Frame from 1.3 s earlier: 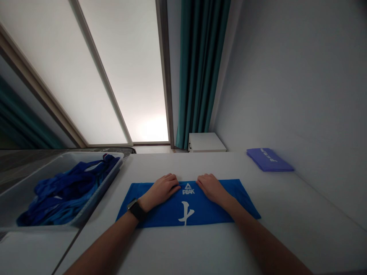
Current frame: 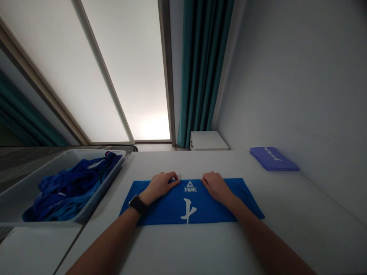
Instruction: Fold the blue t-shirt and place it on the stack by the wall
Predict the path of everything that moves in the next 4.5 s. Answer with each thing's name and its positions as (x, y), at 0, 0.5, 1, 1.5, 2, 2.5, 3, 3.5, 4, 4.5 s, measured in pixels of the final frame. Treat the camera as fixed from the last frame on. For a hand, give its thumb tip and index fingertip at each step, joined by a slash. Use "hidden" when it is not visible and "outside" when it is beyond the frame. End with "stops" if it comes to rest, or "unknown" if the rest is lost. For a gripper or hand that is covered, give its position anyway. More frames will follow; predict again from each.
left hand: (179, 181)/(177, 181) (164, 181)/(160, 183) (150, 176)/(150, 178) (147, 182)/(144, 185) stops
right hand: (202, 179)/(204, 184) (210, 178)/(213, 183) (213, 175)/(216, 180) (214, 176)/(214, 179) (227, 171)/(223, 174) (232, 176)/(233, 181) (234, 179)/(231, 181) (232, 175)/(234, 180) (233, 175)/(234, 179) (235, 177)/(235, 181)

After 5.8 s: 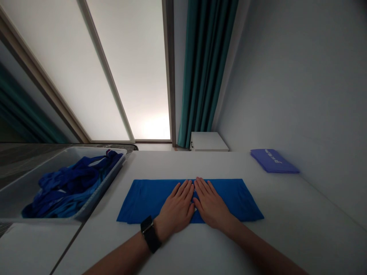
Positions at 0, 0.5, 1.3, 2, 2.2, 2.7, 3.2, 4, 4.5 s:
left hand: (194, 204)/(196, 186) (195, 204)/(196, 187) (195, 204)/(197, 186) (179, 203)/(180, 184) (159, 204)/(157, 185) (156, 208)/(161, 187) (170, 215)/(182, 198) (173, 220)/(187, 201) (178, 218)/(190, 199)
right hand: (194, 198)/(194, 182) (212, 192)/(212, 177) (230, 186)/(228, 174) (215, 198)/(219, 182) (216, 198)/(218, 181) (216, 198)/(218, 182) (217, 192)/(217, 176) (198, 190)/(204, 176) (199, 176)/(204, 166)

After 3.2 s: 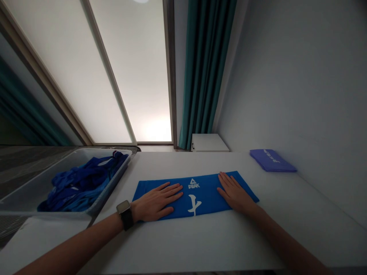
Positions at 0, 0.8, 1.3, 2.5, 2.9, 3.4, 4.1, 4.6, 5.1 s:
left hand: (174, 210)/(185, 194) (177, 214)/(189, 197) (181, 212)/(192, 195) (193, 210)/(198, 193) (198, 213)/(199, 194) (204, 217)/(201, 194) (175, 185)/(180, 175) (179, 191)/(183, 180) (180, 193)/(183, 180)
right hand: (217, 189)/(217, 175) (200, 188)/(205, 175) (200, 174)/(205, 166) (192, 172)/(194, 162) (190, 172)/(197, 164) (183, 170)/(186, 161) (178, 193)/(182, 178) (174, 208)/(179, 188) (175, 225)/(178, 198)

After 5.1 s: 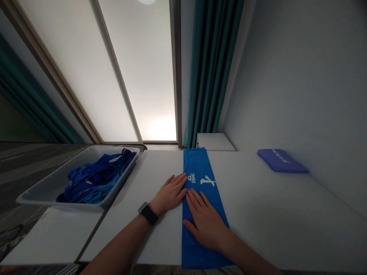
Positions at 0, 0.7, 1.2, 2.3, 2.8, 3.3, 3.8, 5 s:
left hand: (186, 190)/(189, 178) (184, 190)/(190, 183) (184, 199)/(188, 202) (181, 200)/(188, 202) (182, 200)/(189, 202) (185, 205)/(188, 202) (189, 228)/(195, 217) (187, 244)/(189, 250)
right hand: (183, 220)/(185, 195) (190, 217)/(184, 204) (193, 211)/(183, 206) (190, 226)/(182, 209) (190, 223)/(183, 210) (196, 223)/(187, 212) (208, 235)/(199, 218) (226, 246)/(220, 239)

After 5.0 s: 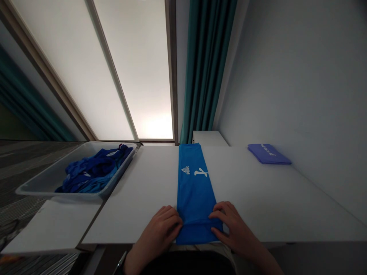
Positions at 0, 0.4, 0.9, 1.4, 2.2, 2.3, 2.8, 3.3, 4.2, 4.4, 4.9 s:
left hand: (181, 225)/(182, 230) (177, 218)/(180, 221) (175, 218)/(177, 221) (176, 224)/(180, 224) (179, 226)/(182, 230) (178, 226)/(181, 230) (174, 213)/(177, 210) (181, 205)/(185, 191) (186, 222)/(191, 195) (185, 214)/(189, 190) (186, 175)/(186, 164)
right hand: (215, 226)/(211, 220) (212, 223)/(208, 220) (186, 227)/(185, 227) (186, 222)/(186, 226) (186, 224)/(185, 229) (186, 226)/(184, 230) (187, 227)/(180, 227) (195, 204)/(185, 198) (195, 214)/(193, 191) stops

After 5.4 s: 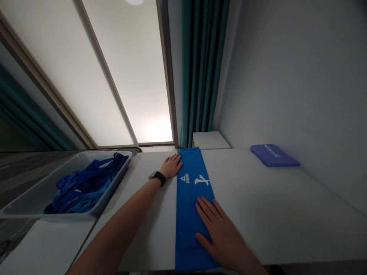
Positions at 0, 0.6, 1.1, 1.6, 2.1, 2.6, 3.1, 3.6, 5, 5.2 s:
blue t-shirt with white logo: (194, 189) (194, 189) (194, 189) (194, 189) (195, 197) (196, 203) (194, 195) (193, 187) (195, 204) (196, 205)
left hand: (184, 162)/(182, 155) (186, 170)/(186, 159) (190, 229)/(194, 201) (194, 259)/(204, 246) (186, 271)/(203, 260) (191, 262)/(197, 264) (189, 196)/(189, 201) (184, 183)/(184, 183) (177, 196)/(179, 196) (176, 197)/(177, 199)

